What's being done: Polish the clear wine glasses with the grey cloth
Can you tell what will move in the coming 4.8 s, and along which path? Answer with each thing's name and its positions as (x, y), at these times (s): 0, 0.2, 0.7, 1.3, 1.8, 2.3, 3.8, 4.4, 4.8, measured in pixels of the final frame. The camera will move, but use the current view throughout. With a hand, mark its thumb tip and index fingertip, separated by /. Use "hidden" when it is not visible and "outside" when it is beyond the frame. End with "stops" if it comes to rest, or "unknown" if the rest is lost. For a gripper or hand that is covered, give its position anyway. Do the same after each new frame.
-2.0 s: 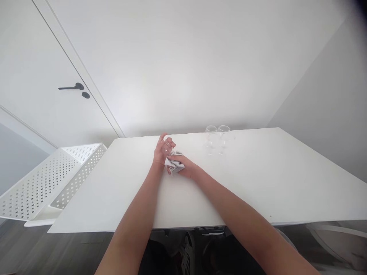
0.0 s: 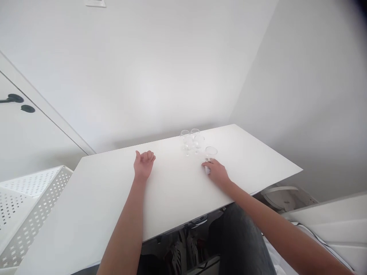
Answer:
grey cloth: (208, 168) (205, 165) (203, 165) (205, 168) (203, 169) (207, 179) (222, 178) (220, 177) (219, 176)
clear wine glass: (211, 155) (208, 152) (202, 151) (199, 154) (203, 151) stops
left hand: (136, 150)/(143, 162) (143, 151)/(143, 166) (164, 165)/(151, 171) (162, 165)/(149, 170) (162, 164)/(149, 170) (162, 164)/(150, 170) (160, 160)/(152, 171) (162, 164)/(152, 171) (164, 160)/(156, 169)
right hand: (207, 171)/(200, 167) (208, 168)/(201, 165) (204, 166)/(197, 164) (206, 169)/(201, 169) (207, 172)/(198, 166) (205, 182)/(204, 185) (220, 184)/(219, 185) (218, 183)/(216, 184) (217, 183)/(216, 184)

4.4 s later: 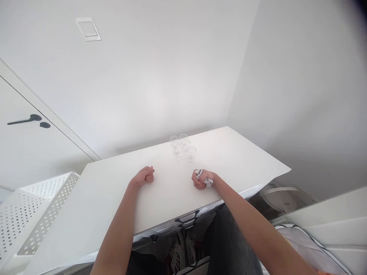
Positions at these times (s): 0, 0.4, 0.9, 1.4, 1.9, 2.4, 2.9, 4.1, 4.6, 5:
clear wine glass: (174, 141) (174, 141) (174, 141) (174, 141) (174, 142) (166, 148) (117, 167) stops
clear wine glass: (177, 149) (177, 149) (177, 149) (177, 149) (178, 147) (169, 154) (124, 172) stops
left hand: (153, 167)/(145, 173) (155, 164)/(148, 171) (174, 166)/(177, 159) (175, 162)/(175, 155) (179, 158)/(179, 157) (171, 164)/(172, 164) (131, 178)/(132, 174) (185, 172)/(184, 163) (191, 166)/(191, 161) (193, 164)/(192, 160)

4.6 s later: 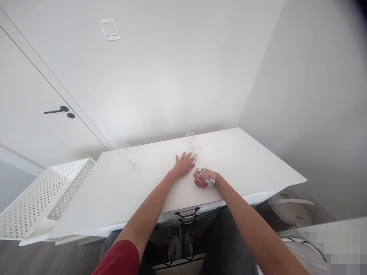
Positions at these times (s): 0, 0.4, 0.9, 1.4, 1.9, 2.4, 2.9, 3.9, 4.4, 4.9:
grey cloth: (207, 178) (207, 179) (207, 178) (206, 179) (206, 180) (206, 180) (206, 179) (206, 179) (206, 180) (200, 180)
clear wine glass: (196, 151) (197, 152) (182, 163) (131, 179) (124, 177) stops
clear wine glass: (193, 144) (194, 145) (176, 156) (120, 177) (112, 177) stops
clear wine glass: (190, 137) (190, 137) (190, 137) (190, 137) (190, 137) (190, 137) (190, 137) (165, 161) (136, 169) (136, 168)
left hand: (195, 164)/(196, 160) (197, 162)/(197, 159) (182, 172)/(182, 169) (136, 188)/(136, 186) (130, 185)/(129, 184) (122, 198)/(122, 201) (183, 172)/(183, 165) (176, 181)/(170, 171) (157, 185)/(145, 178) (156, 190)/(145, 182)
right hand: (202, 182)/(201, 183) (202, 182)/(201, 183) (201, 183)/(202, 184) (201, 183)/(202, 184) (200, 183)/(202, 184) (201, 184)/(202, 184) (200, 183)/(201, 183) (201, 184)/(202, 185) (201, 184)/(202, 184) (193, 175)/(189, 178)

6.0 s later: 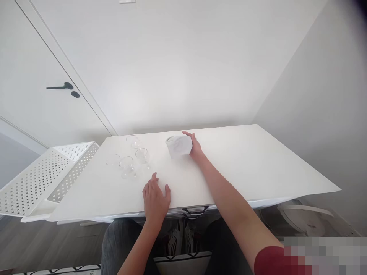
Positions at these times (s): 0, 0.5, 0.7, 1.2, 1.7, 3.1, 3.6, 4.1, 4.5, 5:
clear wine glass: (142, 157) (142, 157) (142, 157) (142, 157) (142, 157) (170, 141) stops
left hand: (165, 186)/(157, 174) (159, 179)/(154, 171) (153, 174)/(151, 169) (147, 169)/(142, 165) (146, 166)/(148, 159) (174, 140)/(172, 137) (176, 140)/(173, 134) (174, 139)/(172, 135) (173, 139)/(171, 139) (174, 139)/(171, 135)
right hand: (194, 132)/(184, 134) (194, 133)/(190, 136) (188, 137)/(190, 140) (187, 143)/(188, 141) (187, 141)/(185, 137) (179, 150)/(176, 135) (181, 147)/(180, 133) (182, 147)/(182, 131) (179, 150)/(176, 135) (179, 148)/(178, 134)

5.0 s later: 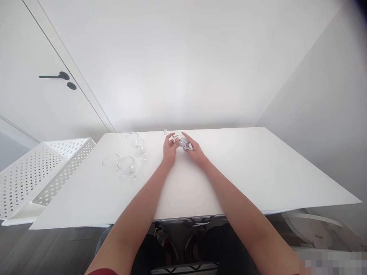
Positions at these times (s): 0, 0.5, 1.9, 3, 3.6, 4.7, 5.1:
grey cloth: (183, 143) (184, 143) (189, 141) (198, 137) (194, 140) (194, 143) (196, 140)
clear wine glass: (175, 141) (174, 140) (180, 140) (184, 136) (191, 140) (192, 142) (193, 143)
left hand: (179, 139)/(175, 134) (180, 140)/(174, 136) (179, 140)/(179, 138) (184, 143)/(186, 137) (188, 146)/(188, 147) (192, 149)/(182, 152) (192, 151)/(183, 153)
right hand: (185, 149)/(183, 133) (185, 149)/(183, 133) (191, 147)/(191, 130) (205, 136)/(207, 139) (199, 137)/(192, 138) (197, 135)/(191, 140) (191, 138)/(196, 134)

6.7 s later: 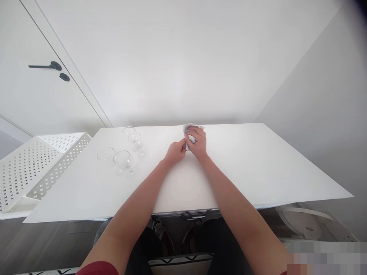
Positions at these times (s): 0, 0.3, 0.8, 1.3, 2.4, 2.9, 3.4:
grey cloth: (192, 135) (196, 138) (189, 138) (184, 143) (178, 153) stops
clear wine glass: (190, 139) (193, 140) (187, 132) (184, 131) (175, 138) (174, 139) (172, 141)
left hand: (183, 151)/(183, 149) (187, 148)/(181, 150) (184, 137)/(178, 140) (182, 137)/(181, 134) (172, 130)/(177, 132) (171, 130)/(176, 131) (169, 129)/(172, 132)
right hand: (187, 134)/(186, 136) (201, 129)/(197, 135) (194, 130)/(185, 134) (188, 132)/(183, 138) (175, 146)/(178, 149) stops

